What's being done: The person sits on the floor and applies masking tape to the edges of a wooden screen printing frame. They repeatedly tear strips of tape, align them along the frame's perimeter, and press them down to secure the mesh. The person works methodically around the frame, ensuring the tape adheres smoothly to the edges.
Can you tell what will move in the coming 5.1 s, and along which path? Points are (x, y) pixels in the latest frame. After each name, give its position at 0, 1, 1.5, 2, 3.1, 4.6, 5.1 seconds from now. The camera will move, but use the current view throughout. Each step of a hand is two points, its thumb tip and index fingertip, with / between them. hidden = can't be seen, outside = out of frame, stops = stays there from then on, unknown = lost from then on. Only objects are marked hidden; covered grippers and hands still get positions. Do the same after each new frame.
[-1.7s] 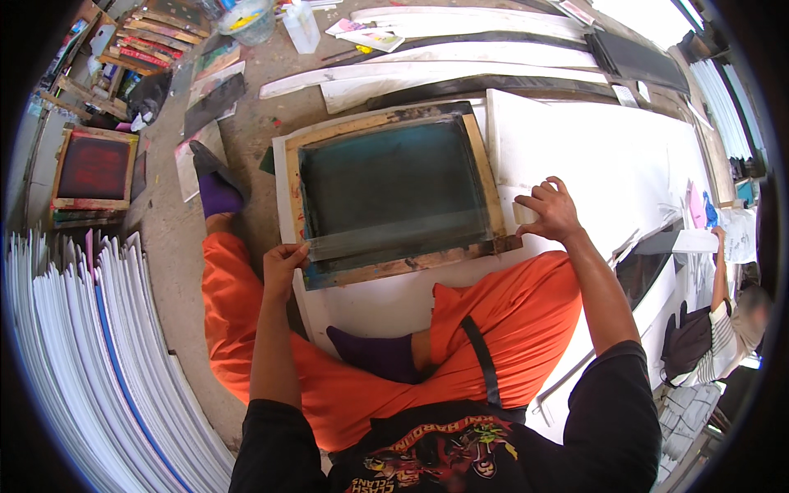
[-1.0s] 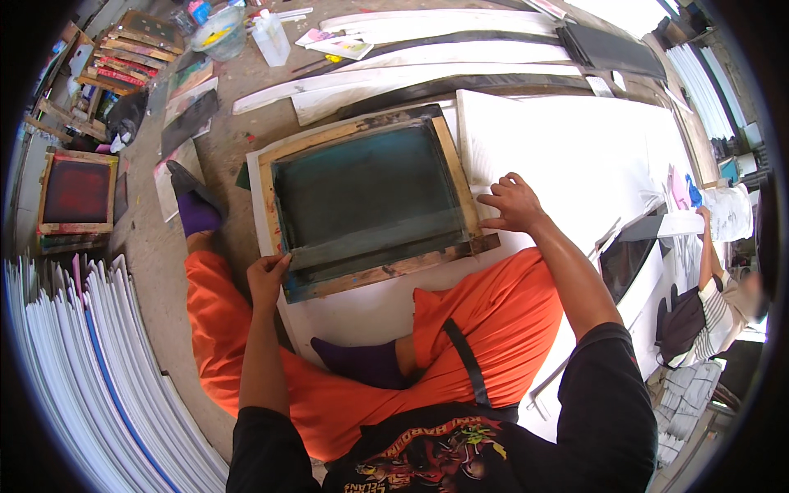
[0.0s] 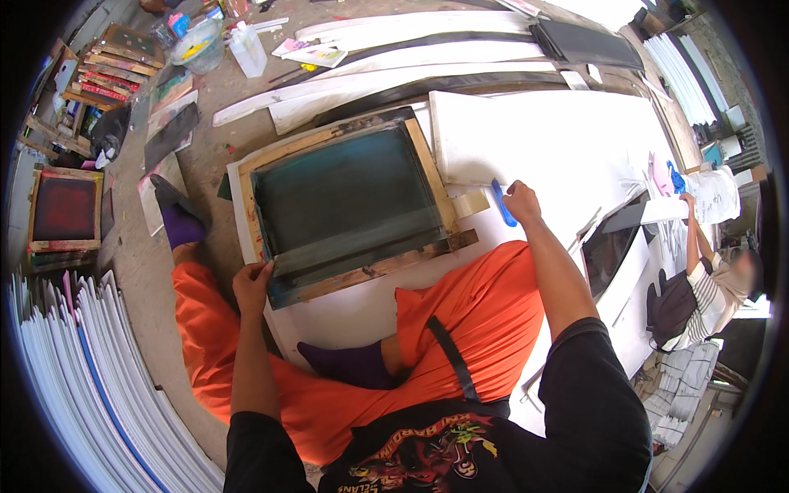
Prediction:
strip of clear tape: (361, 243) (360, 241) (358, 243) (357, 241) (359, 165) (271, 227) (326, 222)
blue utility knife: (503, 203) (453, 205) (452, 207) (491, 190) hidden (497, 219) (497, 219)
left hand: (269, 265)/(263, 266) (269, 263)/(266, 265) (268, 262)/(266, 266) (265, 262)/(264, 265) (324, 125)/(310, 120) (150, 233)/(148, 230) (224, 255)/(222, 256)
right hand: (501, 194)/(509, 191) (460, 213)/(451, 197) (462, 219)/(451, 203) (495, 206)/(490, 194) (435, 202)/(419, 170) (383, 215)/(382, 212) (430, 201)/(430, 195)

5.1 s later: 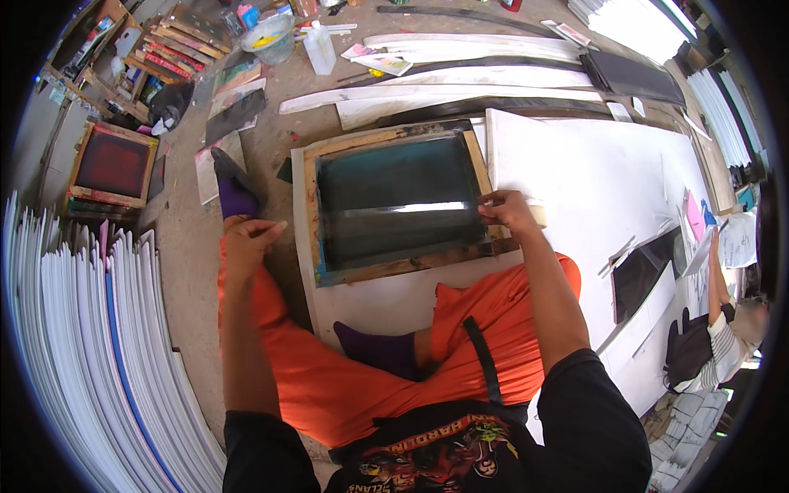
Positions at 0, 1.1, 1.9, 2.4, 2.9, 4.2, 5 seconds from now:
strip of clear tape: (382, 212) (409, 257) (410, 260) (410, 257) (410, 261) stops
left hand: (280, 226)/(277, 228) (326, 270)/(320, 274) stops
right hand: (478, 208)/(479, 203) (499, 232)/(503, 230) (486, 233)/(491, 233) (494, 230)/(500, 229) (492, 237)/(501, 236) (490, 244)/(500, 235) (492, 243)/(497, 233)

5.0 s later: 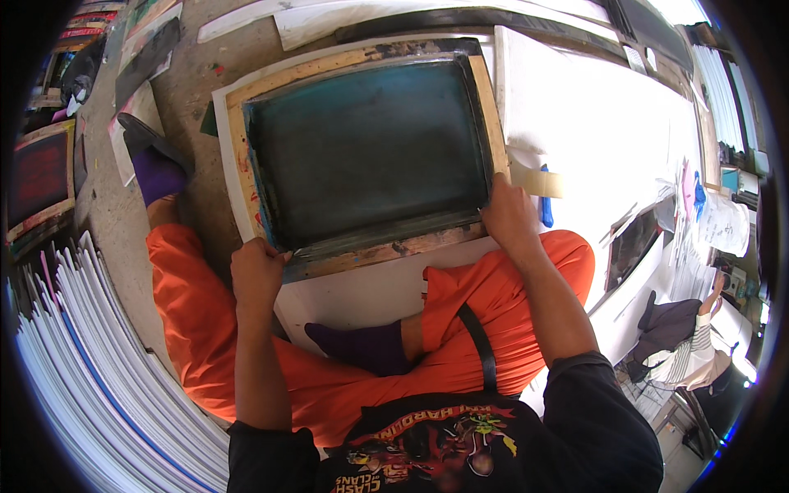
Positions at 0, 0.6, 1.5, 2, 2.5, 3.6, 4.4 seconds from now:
left hand: (285, 256)/(272, 256) (286, 258)/(273, 256) (289, 252)/(275, 247) (286, 256)/(250, 220) (396, 271)/(383, 220) (380, 255)/(377, 242) (319, 274)/(310, 257)
right hand: (493, 206)/(500, 193) (491, 207)/(502, 191) (495, 204)/(505, 187) (496, 205)/(519, 185) (452, 251)/(451, 211) (407, 249)/(398, 238) (438, 244)/(433, 226)

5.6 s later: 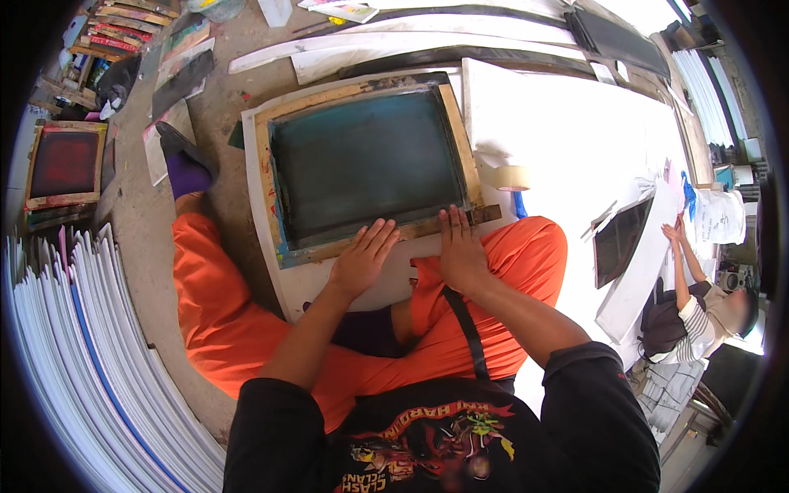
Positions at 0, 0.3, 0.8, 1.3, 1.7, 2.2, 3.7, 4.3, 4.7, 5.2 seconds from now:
left hand: (382, 254)/(395, 230) (355, 266)/(360, 236) (304, 269)/(300, 241) (310, 264)/(304, 244) (308, 261)/(300, 246) (310, 260)/(300, 243) (301, 273)/(271, 235) (300, 274)/(278, 239) (286, 250)/(276, 240) (286, 244)/(282, 248)
right hand: (440, 252)/(447, 212) (447, 250)/(458, 209) (441, 235)/(449, 208) (356, 249)/(350, 238) (389, 240)/(388, 223) (452, 217)/(450, 210) (306, 272)/(300, 249) (302, 268)/(304, 251) (305, 268)/(305, 250) (306, 269)/(301, 240)

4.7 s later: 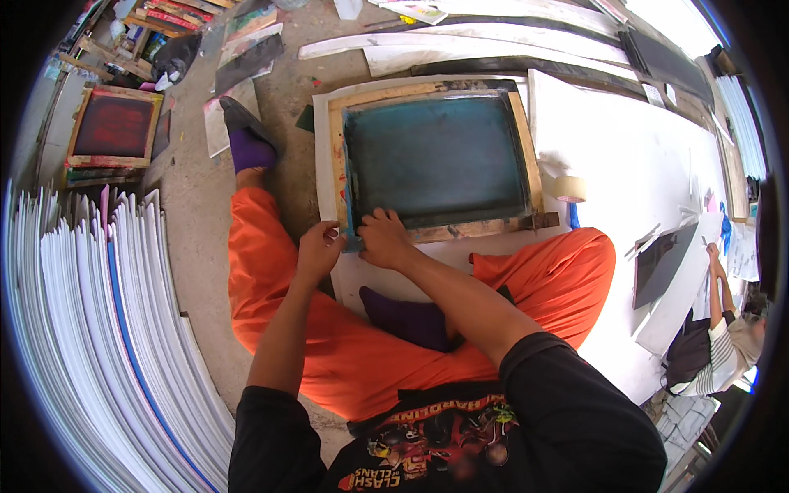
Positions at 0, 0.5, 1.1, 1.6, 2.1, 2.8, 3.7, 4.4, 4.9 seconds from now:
left hand: (346, 236)/(336, 225) (346, 231)/(341, 234) (331, 215)/(341, 231) (335, 216)/(342, 231) (352, 226)/(336, 229) (351, 226)/(335, 229) (353, 223)/(337, 226) (388, 255)/(376, 238) (383, 257)/(362, 237)
right hand: (362, 256)/(364, 238) (363, 257)/(361, 229) (355, 244)/(365, 233) (351, 269)/(357, 241) (354, 260)/(360, 234) (356, 248)/(360, 233) (362, 254)/(371, 234) (474, 242)/(482, 221) (505, 230)/(509, 221)

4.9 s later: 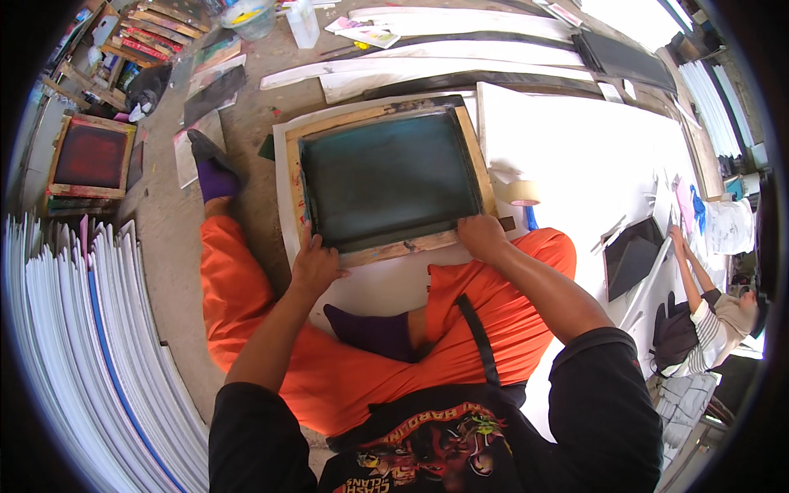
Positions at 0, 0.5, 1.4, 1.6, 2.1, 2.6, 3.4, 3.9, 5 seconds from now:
left hand: (347, 275)/(325, 258) (343, 274)/(325, 257) (356, 273)/(338, 255) (354, 274)/(336, 260) (352, 274)/(326, 261) (348, 272)/(326, 258) (345, 273)/(328, 257) (345, 275)/(328, 261) (353, 269)/(347, 254)
right hand: (464, 240)/(468, 231) (472, 231)/(475, 228) (430, 261)/(432, 236) (451, 254)/(456, 229) (464, 244)/(464, 227) (480, 215)/(494, 202) (439, 227)/(480, 208) (435, 214)/(470, 213) (442, 225)/(465, 229)

